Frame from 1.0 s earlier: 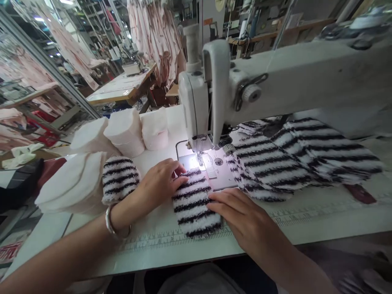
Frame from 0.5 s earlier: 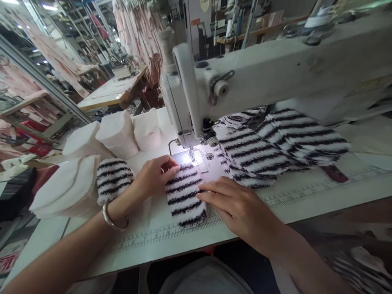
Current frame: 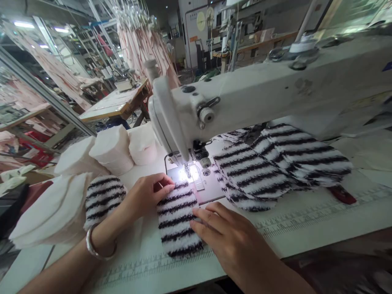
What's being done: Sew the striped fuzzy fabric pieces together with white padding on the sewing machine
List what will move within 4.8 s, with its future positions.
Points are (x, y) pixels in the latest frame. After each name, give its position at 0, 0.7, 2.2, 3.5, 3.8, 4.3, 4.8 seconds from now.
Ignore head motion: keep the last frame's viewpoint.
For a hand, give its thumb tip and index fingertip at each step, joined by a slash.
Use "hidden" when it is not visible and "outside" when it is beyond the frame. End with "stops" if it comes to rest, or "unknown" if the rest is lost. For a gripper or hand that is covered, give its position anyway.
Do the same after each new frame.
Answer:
striped fuzzy piece with white padding backing: (179, 219) (183, 216) (178, 198) (176, 188) (174, 178) stops
left hand: (174, 185)/(173, 188) (176, 194)/(184, 186) (173, 220)/(189, 214) (173, 202)/(190, 196) (169, 193)/(184, 183) (182, 187)/(183, 180) (173, 187)/(179, 187)
right hand: (207, 227)/(192, 225) (208, 216)/(189, 201) (200, 250)/(186, 223) (201, 220)/(189, 202) (207, 201)/(186, 188) (206, 187)/(187, 180) (207, 192)/(186, 181)

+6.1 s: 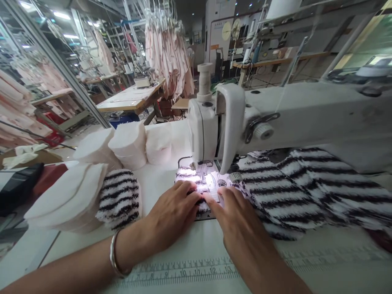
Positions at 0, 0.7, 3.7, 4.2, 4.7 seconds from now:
striped fuzzy piece with white padding backing: (196, 189) (192, 187) hidden (186, 237) (195, 239)
left hand: (198, 205)/(206, 202) (199, 213)/(201, 216) unknown
right hand: (229, 211)/(204, 197) (238, 235)/(208, 202) unknown

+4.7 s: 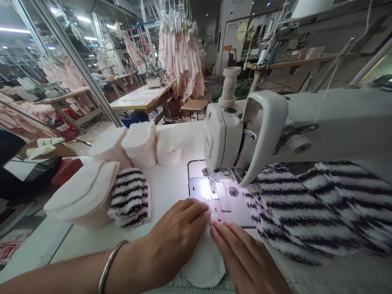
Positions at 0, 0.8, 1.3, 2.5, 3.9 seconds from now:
striped fuzzy piece with white padding backing: (205, 249) (203, 207) (203, 204) (200, 192) (199, 184)
left hand: (205, 225)/(216, 222) (202, 192)/(211, 195) (205, 192)/(210, 194) (199, 214)/(215, 205) (193, 180)/(198, 184)

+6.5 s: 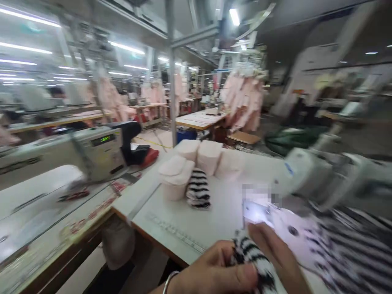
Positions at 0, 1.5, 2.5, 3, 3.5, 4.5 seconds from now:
striped fuzzy piece with white padding backing: (256, 263) (217, 239) (204, 181) (195, 183) (198, 186) (198, 186)
white padding piece: (173, 166) (173, 166) (173, 166) (174, 164) (260, 244) hidden
striped fuzzy fabric piece: (355, 249) (355, 249) (355, 249) (355, 249) (355, 249) (293, 274)
left hand: (246, 258)/(257, 275) (229, 214)/(222, 214) (170, 158)/(168, 158) (172, 156)/(168, 157) (251, 213)/(241, 216) (298, 269)/(301, 267)
right hand: (249, 230)/(249, 244) (258, 255)/(254, 238) (214, 171)/(213, 168) (197, 196)/(197, 183) outside unknown

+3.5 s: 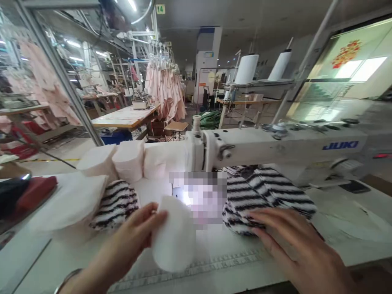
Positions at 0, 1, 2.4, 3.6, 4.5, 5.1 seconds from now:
striped fuzzy fabric piece: (248, 196) (199, 240) (181, 248) (191, 238) (191, 213) (184, 210)
left hand: (163, 208)/(160, 213) (199, 237)/(203, 231) (176, 235)/(174, 224) (184, 222)/(191, 211) (184, 213)/(192, 198) (185, 223)/(191, 227)

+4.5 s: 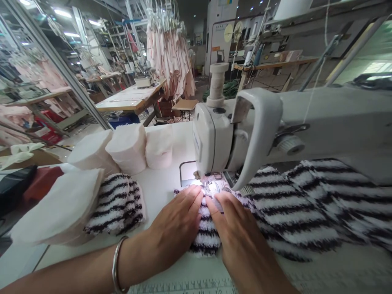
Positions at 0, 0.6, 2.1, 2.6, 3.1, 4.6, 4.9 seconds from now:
striped fuzzy fabric piece: (205, 220) (196, 220) (193, 192) (187, 190) (188, 194) (197, 201) (197, 202)
left hand: (196, 217)/(207, 198) (198, 242)/(206, 244) (192, 210)/(208, 207) (192, 206)/(202, 202) (192, 202)/(197, 206) (209, 230)/(211, 222) (203, 225)/(206, 228)
right hand: (232, 222)/(205, 199) (233, 276)/(208, 246) (222, 233)/(202, 210) (233, 211)/(207, 198) (223, 230)/(201, 205) (272, 271)/(229, 231) (267, 274)/(227, 234)

